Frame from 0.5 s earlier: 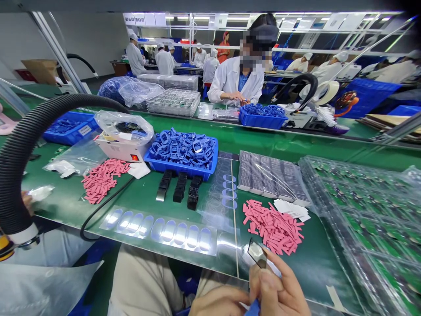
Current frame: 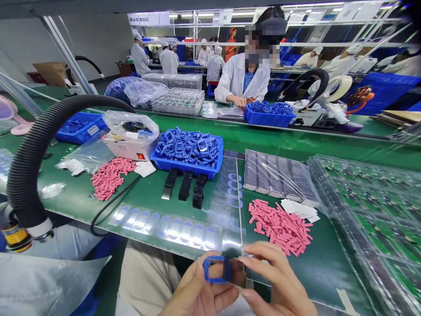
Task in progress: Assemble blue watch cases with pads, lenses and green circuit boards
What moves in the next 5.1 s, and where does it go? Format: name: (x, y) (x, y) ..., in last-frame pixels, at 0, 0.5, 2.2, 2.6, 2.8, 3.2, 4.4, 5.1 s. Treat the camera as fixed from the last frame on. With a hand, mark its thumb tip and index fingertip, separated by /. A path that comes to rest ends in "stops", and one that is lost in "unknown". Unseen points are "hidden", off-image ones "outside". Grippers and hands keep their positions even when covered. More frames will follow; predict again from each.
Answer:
blue watch case: (216, 269) (221, 273) hidden (219, 314) outside outside outside outside
dark glass display panel: (237, 272) (222, 274) hidden (219, 313) outside outside outside outside
white backing pad: hidden hidden (288, 204) (277, 265) (232, 271) (227, 276) (241, 307) (219, 300)
right hand: (245, 285)/(243, 261) (233, 292)/(231, 255) (288, 203)/(294, 207) (261, 246)/(253, 240) (245, 289)/(228, 274) (237, 298)/(231, 293) (263, 308)/outside (231, 307)/outside

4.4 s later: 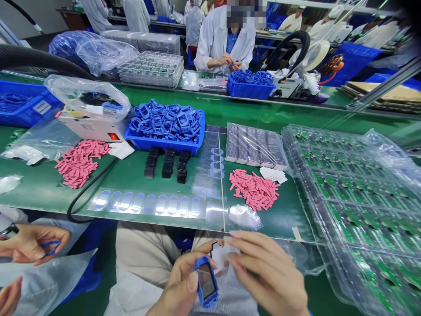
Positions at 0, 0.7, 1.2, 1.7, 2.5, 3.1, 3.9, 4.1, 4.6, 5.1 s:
blue watch case: (206, 282) (175, 285) outside outside outside (69, 276) (160, 272) (164, 272) (177, 266) (177, 260)
dark glass display panel: (206, 281) (175, 283) outside outside outside (70, 275) (159, 271) (164, 271) hidden hidden
white backing pad: (220, 255) (201, 255) (119, 277) (44, 255) (45, 261) (103, 274) (212, 287) (195, 285) (182, 264) (177, 258)
left hand: (195, 276)/(212, 267) (161, 281)/(192, 270) outside outside outside/(5, 272) (53, 278)/(78, 252) (148, 284)/(160, 246) (156, 284)/(164, 246) (174, 280)/(176, 245) (168, 259)/(178, 238)
right hand: (237, 253)/(232, 259) (211, 257)/(195, 268) (121, 275)/(108, 275) (45, 251)/(35, 260) (45, 256)/(35, 267) (107, 285)/(99, 265) (222, 291)/(204, 268) (201, 303)/(197, 279) (191, 285)/(182, 274) (230, 189)/(234, 188)

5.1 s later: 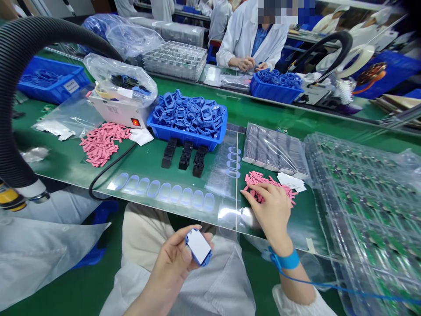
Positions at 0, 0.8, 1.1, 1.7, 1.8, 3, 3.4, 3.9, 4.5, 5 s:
blue watch case: (198, 248) (210, 243) (212, 248) (214, 252) (214, 251) (214, 247) (219, 253) (226, 262) (205, 247) (198, 220)
white backing pad: (198, 246) (210, 242) (212, 246) (214, 249) (214, 249) (214, 246) (218, 252) (219, 262) hidden hidden
pink rubber strip: hidden (245, 247) (238, 261) (237, 260) (235, 259) (227, 255) (233, 260) hidden hidden hidden
left hand: (191, 245)/(197, 227) (199, 237)/(210, 221) (202, 241)/(216, 225) (204, 244)/(219, 229) (204, 242)/(218, 227) (207, 253)/(206, 228) (207, 270)/(208, 237) (215, 276)/(233, 272) (200, 251)/(213, 239) (192, 215)/(199, 210)
right hand: (247, 189)/(251, 188) (258, 235)/(250, 236) (253, 254)/(240, 254) (252, 253)/(241, 254) (250, 251)/(239, 252) (218, 263)/(227, 236) (228, 267)/(230, 244) (224, 275)/(228, 257) (222, 243)/(226, 217) (245, 244)/(229, 233)

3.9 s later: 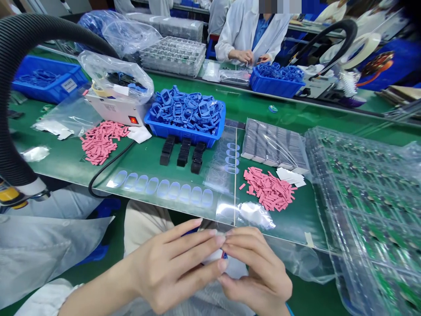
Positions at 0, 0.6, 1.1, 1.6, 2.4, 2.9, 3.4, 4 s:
blue watch case: (220, 255) (201, 242) (194, 215) (201, 245) (199, 244) (212, 198) (140, 225) outside
dark glass display panel: hidden hidden (194, 215) (201, 246) hidden hidden (140, 226) outside
clear sheet of blue-rimmed lenses: (224, 161) (224, 161) (224, 161) (215, 183) (213, 185) (220, 164) stops
blue-rimmed watch lens: (232, 169) (232, 169) (232, 169) (232, 169) (205, 209) (275, 182) (195, 265) (48, 225)
left hand: (209, 269)/(226, 264) (196, 246)/(208, 233) (188, 210)/(196, 206) (200, 239)/(205, 235) (198, 241)/(205, 239) (216, 194)/(216, 190) (127, 223)/(151, 211) outside
right hand: (218, 267)/(222, 250) (219, 237)/(223, 212) (241, 238)/(225, 227) (220, 224)/(215, 208) (209, 218)/(203, 206) (269, 186)/(264, 175) (213, 258)/(188, 257) (68, 210)/(56, 220)

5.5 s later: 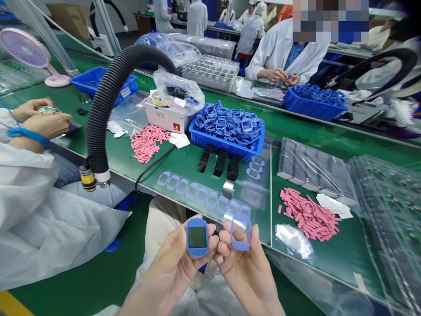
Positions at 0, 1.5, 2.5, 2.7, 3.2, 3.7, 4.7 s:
blue watch case: (197, 238) (261, 235) (284, 239) (280, 242) (291, 268) (286, 267) (273, 261)
blue-rimmed watch lens: (241, 233) (277, 240) (295, 238) (290, 239) hidden hidden hidden
left hand: (188, 226)/(197, 220) (260, 240)/(258, 225) (278, 251)/(289, 233) (274, 252)/(291, 238) (287, 269)/(286, 261) (294, 271)/(288, 259) (266, 261)/(274, 260)
right hand: (250, 226)/(227, 226) (260, 248)/(281, 225) (268, 247)/(297, 230) (272, 248)/(298, 234) (296, 267)/(286, 255) (292, 269)/(282, 264) (283, 259)/(283, 252)

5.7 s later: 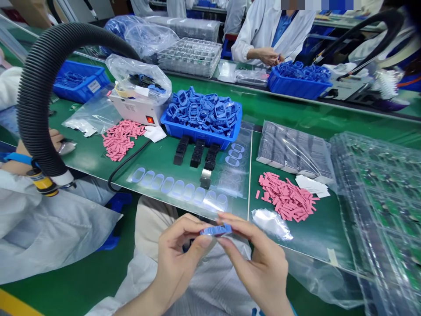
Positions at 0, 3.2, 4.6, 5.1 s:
green circuit board: hidden outside (309, 250) (287, 252)
right hand: (221, 236)/(223, 224) (417, 296)/outside (321, 249)/(304, 240) (292, 255)/(280, 239)

